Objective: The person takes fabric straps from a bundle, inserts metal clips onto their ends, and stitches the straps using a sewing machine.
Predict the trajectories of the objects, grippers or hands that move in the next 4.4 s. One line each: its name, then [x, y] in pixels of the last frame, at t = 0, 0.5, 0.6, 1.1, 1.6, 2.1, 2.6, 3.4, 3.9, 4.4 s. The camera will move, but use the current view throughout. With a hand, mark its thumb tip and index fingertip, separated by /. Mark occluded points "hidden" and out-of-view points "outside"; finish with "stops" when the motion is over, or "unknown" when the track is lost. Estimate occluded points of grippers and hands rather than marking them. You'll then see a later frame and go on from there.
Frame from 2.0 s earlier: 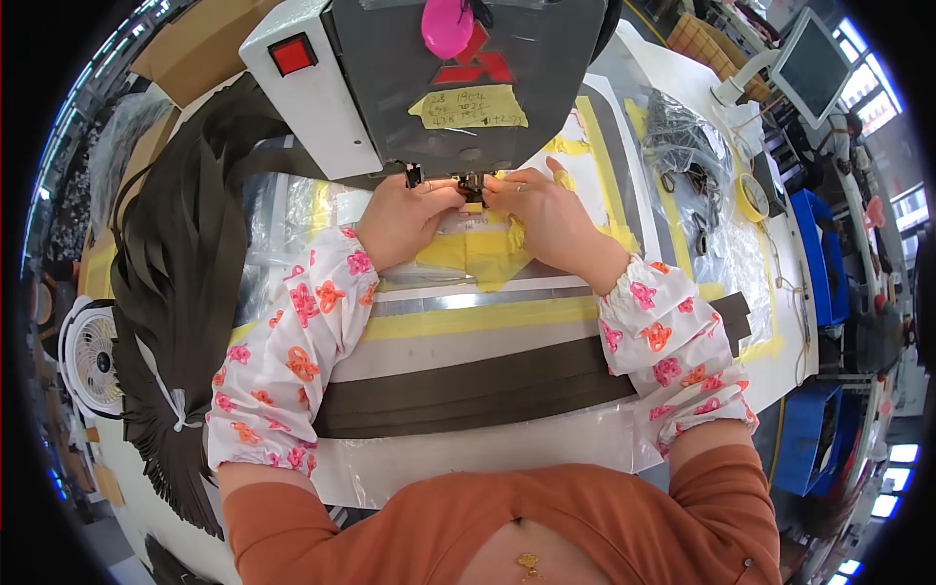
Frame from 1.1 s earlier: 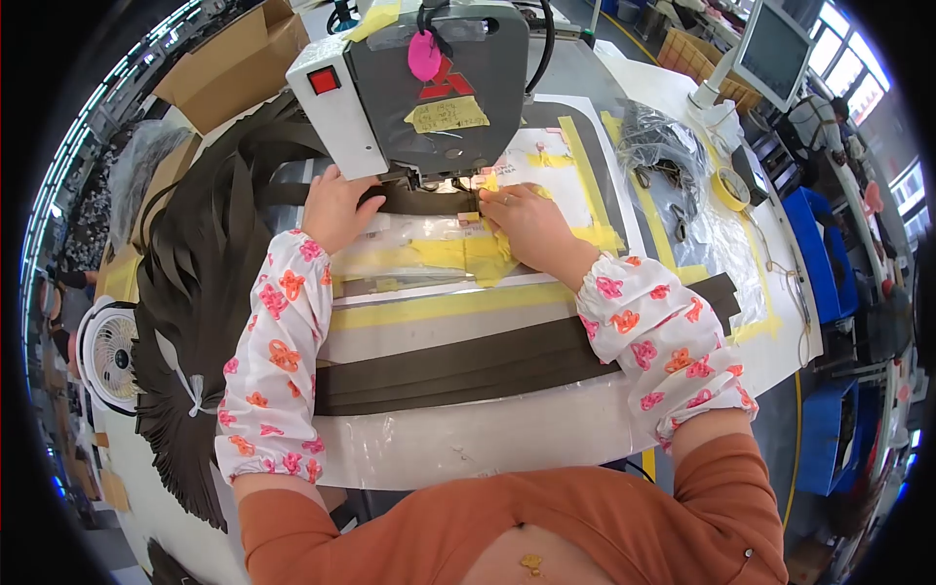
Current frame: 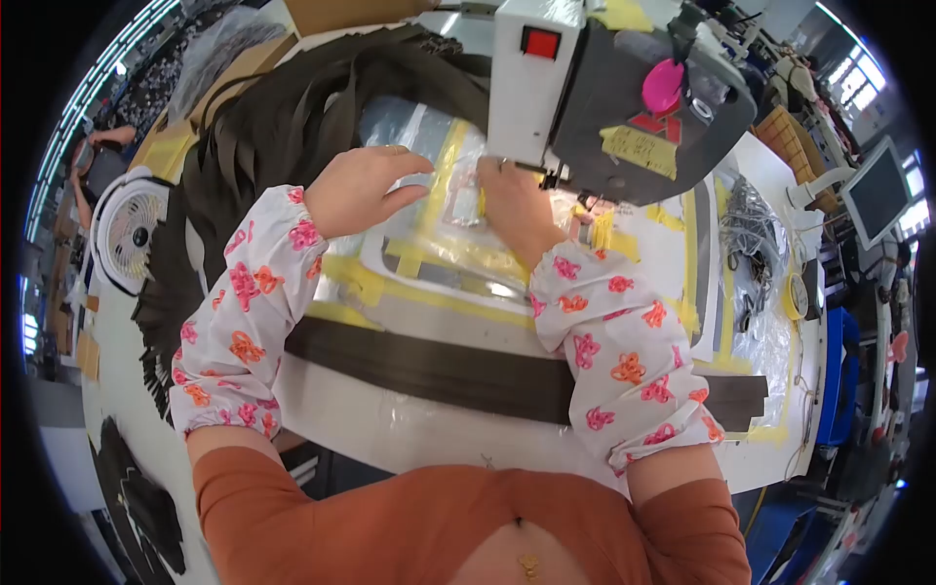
dark olive fabric strap: [431, 350] [455, 398] [446, 385] [456, 299] [491, 257] [409, 224] [401, 237] [406, 237] [408, 215] [448, 240]
metal snap clip: hidden hidden hidden hidden hidden [730, 278] [606, 282] [605, 322] [601, 326] [601, 333]
left hand: [414, 194]/[423, 169] [435, 371]/[440, 356] [439, 343]/[432, 333] [557, 328]/[581, 257] [611, 334]/[607, 307] [572, 275]/[580, 262] [591, 284]/[579, 276] [600, 301]/[598, 284] [580, 276]/[578, 266] [570, 296]/[589, 276]
right hand: [494, 188]/[488, 175] [522, 392]/[522, 367] [534, 375]/[538, 355] [579, 336]/[581, 339] [734, 263]/[743, 259] [719, 290]/[721, 285] [608, 297]/[597, 273] [607, 276]/[589, 288] [601, 275]/[581, 298] [606, 274]/[581, 292]

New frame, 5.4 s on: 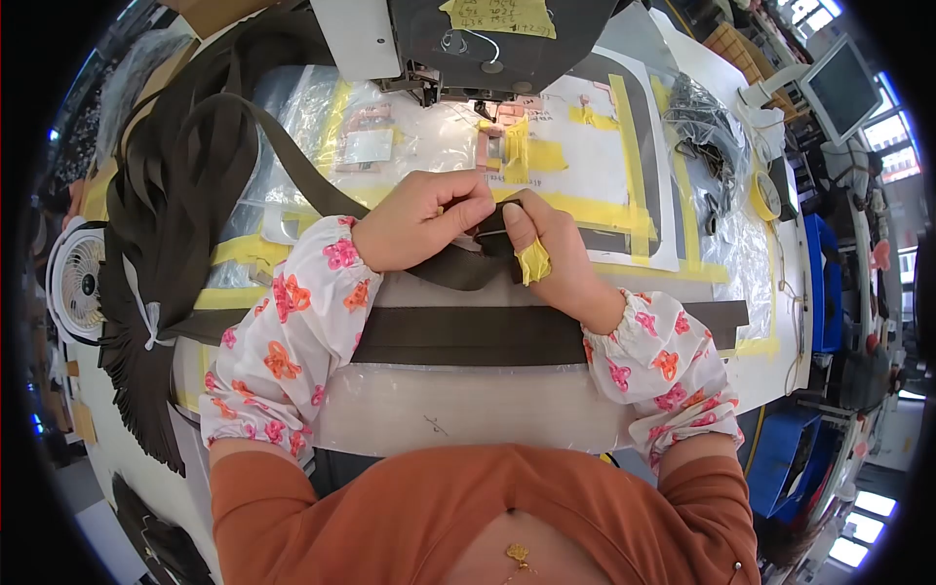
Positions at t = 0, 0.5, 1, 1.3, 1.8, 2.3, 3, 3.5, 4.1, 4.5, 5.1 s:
dark olive fabric strap: [307, 178] [359, 187] [363, 132] [366, 124] [365, 141] [352, 151] [334, 131] [332, 124] [323, 116] [329, 109] [329, 99]
metal snap clip: [497, 237] [559, 187] [558, 190] [551, 144] [553, 141] [524, 148] hidden hidden hidden hidden hidden
left hand: [490, 210]/[478, 219] [504, 234]/[517, 217] [483, 174]/[493, 155] [478, 168]/[489, 149] [487, 167]/[501, 149] [482, 177]/[492, 159] [457, 159]/[479, 147] [465, 157]/[480, 141] [457, 152]/[475, 142] [463, 139]/[477, 129] [465, 129]/[475, 120]
right hand: [502, 212]/[511, 223] [542, 122]/[519, 139] [533, 130]/[507, 148] [506, 157]/[528, 133] [518, 168]/[519, 133] [515, 165]/[514, 151] [525, 180]/[505, 148] [520, 180]/[511, 161] [527, 170]/[516, 151] [524, 159]/[514, 143] [527, 159]/[512, 135]

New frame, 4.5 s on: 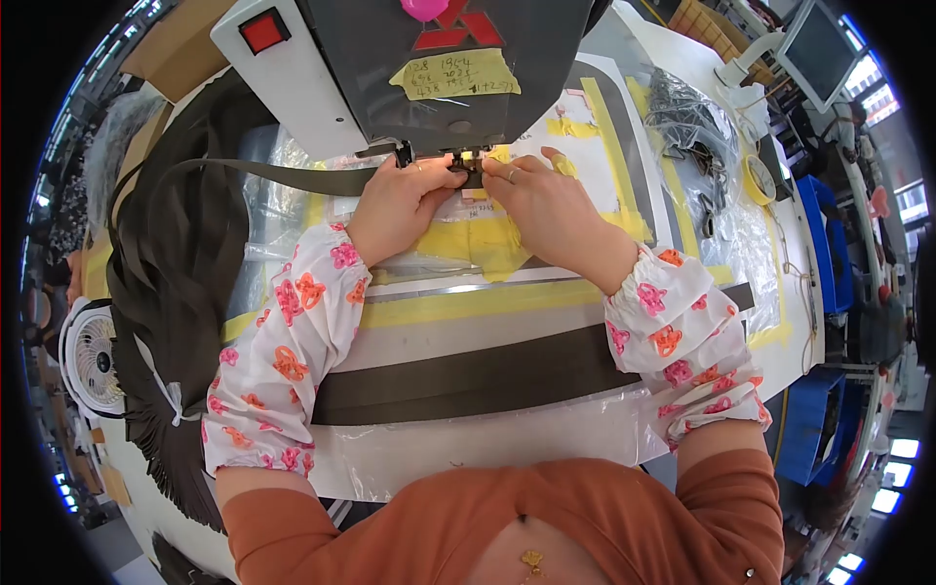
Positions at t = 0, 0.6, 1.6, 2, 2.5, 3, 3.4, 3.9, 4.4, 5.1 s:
dark olive fabric strap: [307, 180] [305, 168] [288, 192] [292, 177] [292, 170] [273, 188] [324, 152] [271, 94] hidden hidden
dark olive fabric strap: [468, 369] [468, 369] [468, 369] [468, 369] [468, 369] [468, 369] [468, 369] [468, 369] [439, 389] [451, 383]
left hand: [446, 188]/[458, 175] [446, 176]/[455, 164] [443, 214]/[454, 207] [443, 194]/[451, 185] [440, 179]/[451, 169] [327, 221]/[334, 185] [308, 152]/[304, 144] [289, 159]/[286, 115] [431, 397]/[423, 341] [448, 393]/[446, 366]
right hand: [511, 199]/[498, 184] [513, 197]/[495, 175] [522, 219]/[493, 202] [525, 204]/[493, 185] [517, 197]/[494, 179] [517, 210]/[506, 197] [455, 233]/[446, 219] [356, 178]/[356, 163] [451, 365]/[436, 324] [474, 393]/[454, 360]

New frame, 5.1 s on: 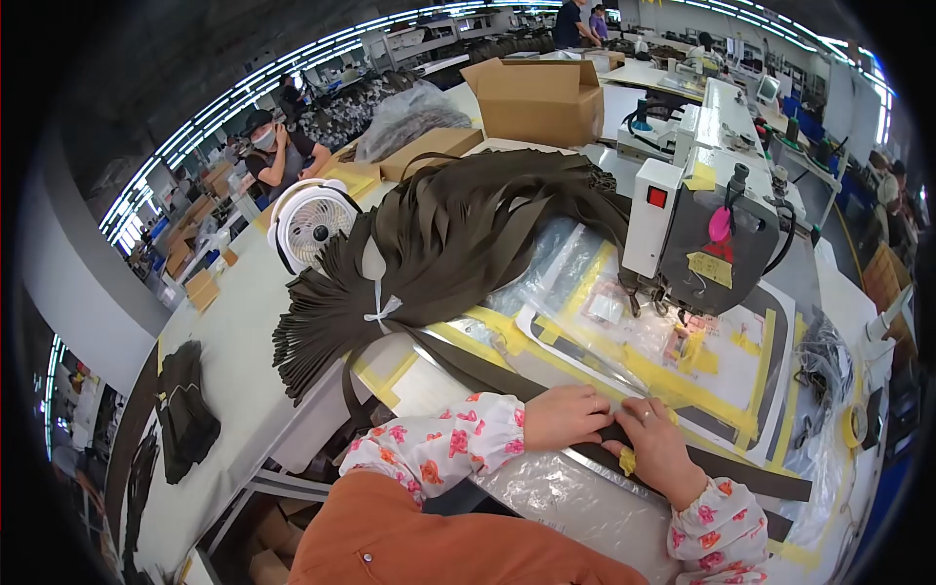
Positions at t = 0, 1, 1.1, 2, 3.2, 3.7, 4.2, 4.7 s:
dark olive fabric strap: [610, 427] [600, 286] [598, 296] [583, 283] [583, 286] [579, 281] [584, 283] [601, 291]
metal snap clip: hidden hidden hidden hidden hidden [755, 393] [711, 380] [686, 386]
left hand: [593, 441]/[607, 422] [668, 446]/[701, 401] [673, 438]/[700, 394] [671, 398]/[661, 389] [675, 403]/[656, 391] [667, 407]/[652, 395] [671, 388]/[656, 382] [671, 376]/[660, 377]
right hand: [611, 447]/[619, 417] [650, 414]/[644, 415] [664, 421]/[661, 426] [791, 383]/[802, 388] [793, 394]/[791, 389] [759, 395]/[759, 398] [718, 367]/[712, 372] [680, 389]/[692, 375]

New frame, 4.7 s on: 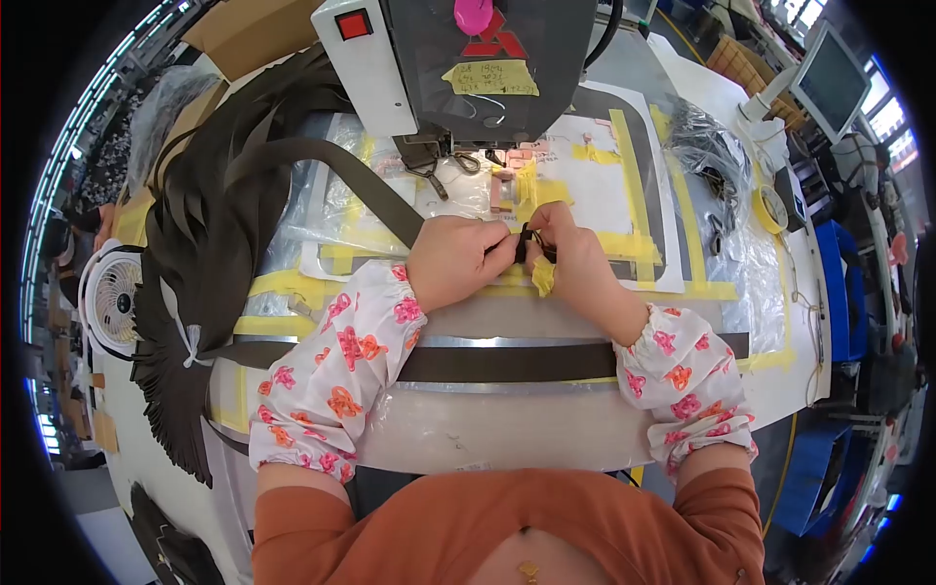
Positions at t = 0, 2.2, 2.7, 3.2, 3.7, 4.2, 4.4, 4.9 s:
dark olive fabric strap: [366, 183] hidden hidden [372, 185] [366, 177] [356, 192] [345, 198] [348, 181]
metal snap clip: [538, 243] hidden hidden hidden hidden hidden [533, 257] [537, 273]

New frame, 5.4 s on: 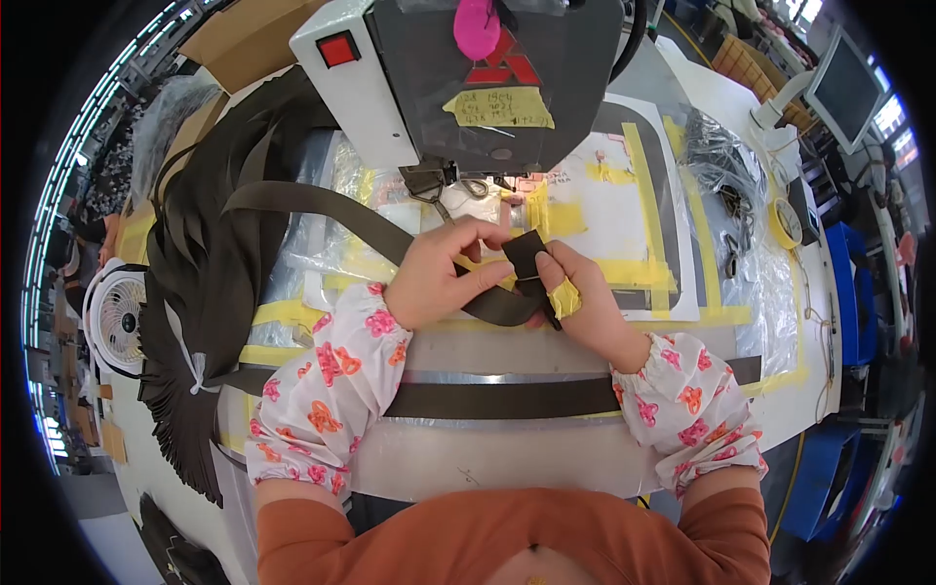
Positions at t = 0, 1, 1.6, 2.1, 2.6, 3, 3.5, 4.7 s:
dark olive fabric strap: [358, 218] [358, 233] [350, 230] [393, 195] [385, 194] [378, 190] [340, 181] [376, 174]
metal snap clip: [550, 312] [528, 294] [552, 313] [575, 279] [567, 216] [564, 217] [540, 219] hidden
left hand: [497, 266]/[501, 236] [512, 265]/[505, 270] [519, 275]/[519, 266] [508, 242]/[509, 227] [499, 232]/[515, 214] [504, 247]/[513, 223] [509, 244]/[506, 232] [484, 234]/[505, 216]
right hand: [539, 252]/[529, 273] [525, 261]/[530, 280] [541, 241]/[534, 253] [542, 223]/[524, 241] [534, 228]/[547, 205] [537, 232]/[545, 206] [533, 235]/[534, 210] [541, 245]/[528, 219]

